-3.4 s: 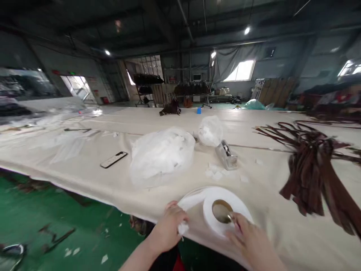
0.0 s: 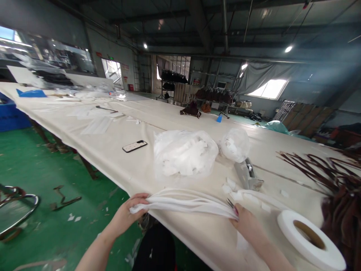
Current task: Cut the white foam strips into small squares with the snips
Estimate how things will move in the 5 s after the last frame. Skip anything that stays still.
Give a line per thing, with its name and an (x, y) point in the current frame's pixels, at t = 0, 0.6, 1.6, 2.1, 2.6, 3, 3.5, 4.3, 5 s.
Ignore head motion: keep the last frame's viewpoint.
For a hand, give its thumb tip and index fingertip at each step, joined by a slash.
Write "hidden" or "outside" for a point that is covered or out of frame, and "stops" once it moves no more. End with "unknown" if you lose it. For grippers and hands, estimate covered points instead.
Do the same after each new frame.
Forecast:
bundle of white foam strips: (186, 203) (214, 225) (264, 249) (228, 244) (221, 254) (218, 245) (222, 242) (229, 244) (174, 186)
snips with red ribbon: (234, 207) (260, 203) (285, 212) (268, 229) (240, 248) (249, 247) (240, 243) (245, 245) (207, 172)
left hand: (148, 209)/(150, 206) (209, 209)/(211, 185) outside (240, 267)/(237, 263) (224, 242)/(233, 261) (212, 231)/(216, 236) (228, 242)/(225, 239) outside (179, 181)/(180, 194)
right hand: (235, 218)/(234, 214) (262, 206)/(252, 200) (289, 216)/(283, 210) (266, 234)/(268, 242) (230, 248)/(231, 259) (237, 246)/(242, 257) (231, 241)/(231, 258) (230, 241)/(228, 246) (199, 172)/(199, 170)

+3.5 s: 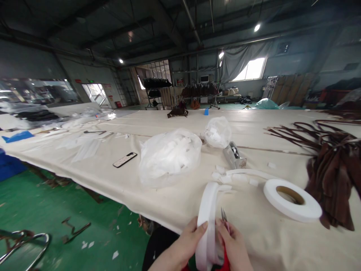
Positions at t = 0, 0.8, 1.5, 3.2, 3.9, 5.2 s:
bundle of white foam strips: (207, 224) (211, 224) (160, 187) (172, 207) (168, 209) (170, 212)
snips with red ribbon: (225, 221) (226, 221) (189, 165) (189, 191) (188, 201) (185, 204)
left hand: (208, 222)/(211, 221) (216, 264)/(220, 251) (162, 181)/(167, 193) (171, 202)/(174, 201) (169, 202)/(171, 204) (174, 198)/(176, 206)
right hand: (215, 221)/(219, 236) (211, 221)/(213, 226) (181, 167)/(182, 165) (181, 191)/(183, 200) (189, 197)/(186, 211) (184, 200)/(185, 214)

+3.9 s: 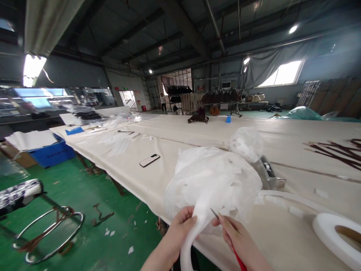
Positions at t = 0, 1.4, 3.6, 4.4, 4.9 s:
bundle of white foam strips: (197, 222) (199, 226) (202, 218) (193, 216) (188, 211)
snips with red ribbon: (217, 218) (215, 220) hidden (206, 211) (199, 203)
left hand: (200, 214)/(199, 217) (204, 211)/(204, 220) (201, 217)/(202, 231) (200, 208)/(194, 217) (198, 202)/(195, 209)

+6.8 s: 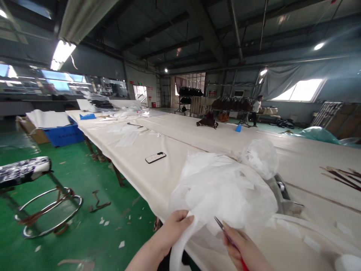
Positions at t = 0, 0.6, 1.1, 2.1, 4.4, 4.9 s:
bundle of white foam strips: (192, 224) (192, 228) (194, 227) (197, 227) (185, 209) (182, 226)
snips with red ribbon: (221, 225) (209, 228) (207, 226) (211, 224) (205, 188) (204, 219)
left hand: (196, 215)/(193, 225) (195, 216)/(195, 221) (198, 219)/(194, 213) (204, 218)/(200, 219) (188, 202)/(186, 203) (190, 212)/(192, 214)
right hand: (223, 221)/(225, 243) (209, 222)/(212, 244) (206, 221)/(211, 243) (207, 217)/(213, 237) (204, 184)/(209, 194) (204, 219)/(203, 233)

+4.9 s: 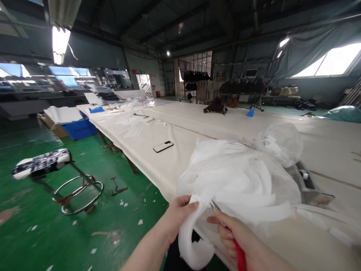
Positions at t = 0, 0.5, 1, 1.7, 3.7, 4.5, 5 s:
bundle of white foam strips: (193, 216) (188, 224) (184, 235) (183, 233) (215, 243) (216, 247) (217, 250)
snips with red ribbon: (216, 209) (214, 207) (210, 218) (206, 210) hidden (224, 173) (252, 188)
left hand: (202, 203)/(203, 204) (201, 207)/(200, 211) (200, 213)/(200, 218) (202, 208)/(203, 218) (222, 226)/(226, 232) unknown
right hand: (216, 208)/(215, 223) (213, 201)/(213, 221) (211, 212)/(208, 233) (206, 206)/(208, 226) unknown

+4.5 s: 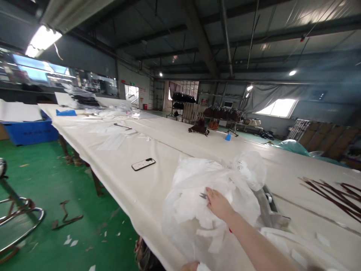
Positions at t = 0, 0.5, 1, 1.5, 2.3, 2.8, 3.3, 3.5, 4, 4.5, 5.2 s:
snips with red ribbon: (205, 197) (230, 214) (303, 253) (306, 267) outside outside outside outside outside outside outside
right hand: (211, 203)/(205, 193) (232, 220)/(228, 209) (268, 248)/outside (277, 262)/outside (275, 266)/outside outside outside outside outside outside outside

